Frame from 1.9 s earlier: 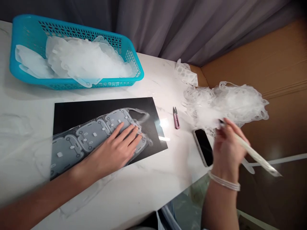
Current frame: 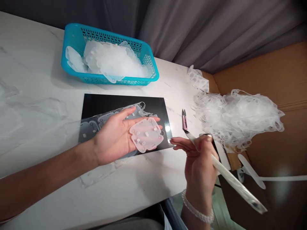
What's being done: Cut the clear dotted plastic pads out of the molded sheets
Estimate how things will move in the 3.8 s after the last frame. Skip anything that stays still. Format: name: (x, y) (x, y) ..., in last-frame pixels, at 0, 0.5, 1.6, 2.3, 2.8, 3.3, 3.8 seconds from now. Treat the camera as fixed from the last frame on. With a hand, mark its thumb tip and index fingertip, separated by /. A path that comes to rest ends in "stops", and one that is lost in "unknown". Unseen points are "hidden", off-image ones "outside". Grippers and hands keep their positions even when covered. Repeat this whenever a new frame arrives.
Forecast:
white craft knife: (223, 170) (197, 117) (180, 114) (132, 75) (178, 88) (185, 111) (152, 140)
clear molded plastic sheet: (113, 141) (113, 141) (125, 135) (122, 136) (123, 136) (126, 140) (122, 141)
clear dotted plastic pad: (146, 135) (159, 97) (180, 96) (116, 73) hidden hidden hidden
left hand: (139, 106)/(159, 119) (141, 116)/(148, 117) (151, 126)/(154, 112) (153, 130)/(153, 115) (146, 142)/(147, 125) (133, 141)/(138, 126) (131, 140)/(135, 124)
right hand: (206, 135)/(193, 146) (169, 91)/(184, 101) (174, 104)/(176, 106) (121, 63)/(129, 63) (165, 69)/(157, 78) (179, 96)/(173, 94) (139, 128)/(135, 126)

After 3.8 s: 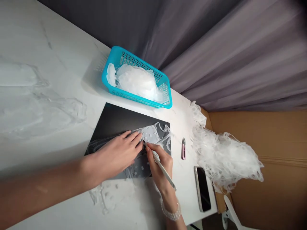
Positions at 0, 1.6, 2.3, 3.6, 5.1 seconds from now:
white craft knife: (160, 166) hidden (176, 155) (187, 146) (208, 181)
clear molded plastic sheet: (129, 158) (136, 158) (133, 155) stops
clear dotted plastic pad: (150, 134) hidden (152, 154) (162, 136) (155, 83)
left hand: (134, 159)/(141, 143) (152, 142)/(146, 145) (151, 146)/(146, 152) (154, 121)/(157, 125) (154, 88)/(159, 70)

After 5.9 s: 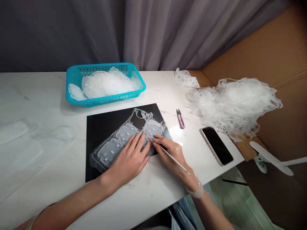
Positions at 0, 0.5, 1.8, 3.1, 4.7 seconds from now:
white craft knife: (172, 158) (165, 158) (243, 145) (184, 158) (222, 157)
clear dotted plastic pad: (153, 129) (153, 129) (197, 122) (139, 143) hidden
left hand: (148, 155)/(150, 141) (148, 154)/(149, 141) (146, 152)/(150, 143) (131, 126)/(146, 131) unknown
right hand: (156, 144)/(151, 142) (153, 143)/(148, 143) (217, 123)/(219, 117) (186, 136)/(154, 138) (182, 130)/(188, 141)

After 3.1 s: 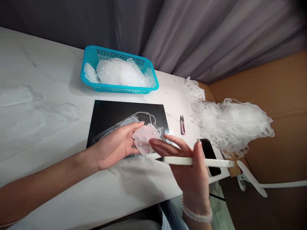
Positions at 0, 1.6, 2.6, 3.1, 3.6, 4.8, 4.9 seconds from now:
white craft knife: (194, 162) (226, 168) hidden hidden hidden (200, 146) (185, 148)
clear molded plastic sheet: (126, 141) (126, 141) (126, 141) (126, 141) (126, 141) (137, 137) (137, 137)
right hand: (199, 142)/(166, 137) (193, 136)/(194, 147) unknown

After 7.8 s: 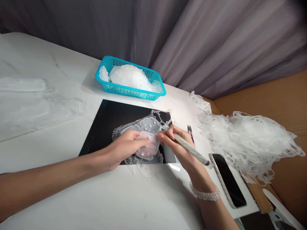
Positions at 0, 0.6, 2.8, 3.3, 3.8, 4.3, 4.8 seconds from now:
white craft knife: (187, 146) (186, 152) (227, 166) (191, 145) (164, 145) (160, 153) (182, 136)
clear dotted plastic pad: (150, 125) (150, 125) (150, 125) (150, 125) (150, 125) (150, 125) (154, 120)
right hand: (160, 135)/(174, 140) (158, 140)/(172, 144) (212, 128)/(199, 125) (176, 127)/(172, 126) (150, 132)/(144, 138) (147, 136)/(143, 139) (171, 123)/(164, 120)

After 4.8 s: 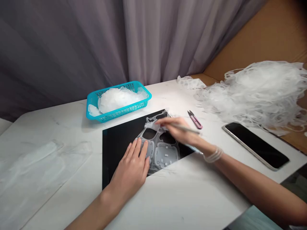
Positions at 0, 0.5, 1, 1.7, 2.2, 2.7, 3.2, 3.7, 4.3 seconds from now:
white craft knife: (181, 128) (214, 127) (189, 132) (180, 132) (197, 133) (199, 125) (203, 121) (204, 121) (195, 128)
clear dotted plastic pad: (153, 125) (163, 123) (148, 146) (157, 149) (152, 145) (156, 134) (160, 126) (162, 124) (155, 129)
left hand: (147, 157)/(147, 142) (141, 132)/(150, 135) (158, 145)/(158, 143) (168, 139)/(166, 141) (153, 130)/(158, 127) (146, 130)/(153, 128) (144, 131)/(151, 129) (149, 135)/(153, 132) (152, 136)/(153, 135)
right hand: (167, 121)/(159, 122) (175, 117)/(164, 115) (165, 131)/(176, 133) (175, 129)/(179, 128) (163, 135)/(182, 132) (169, 126)/(185, 125) (173, 120)/(189, 121) (173, 119)/(189, 121) (167, 137)/(181, 130)

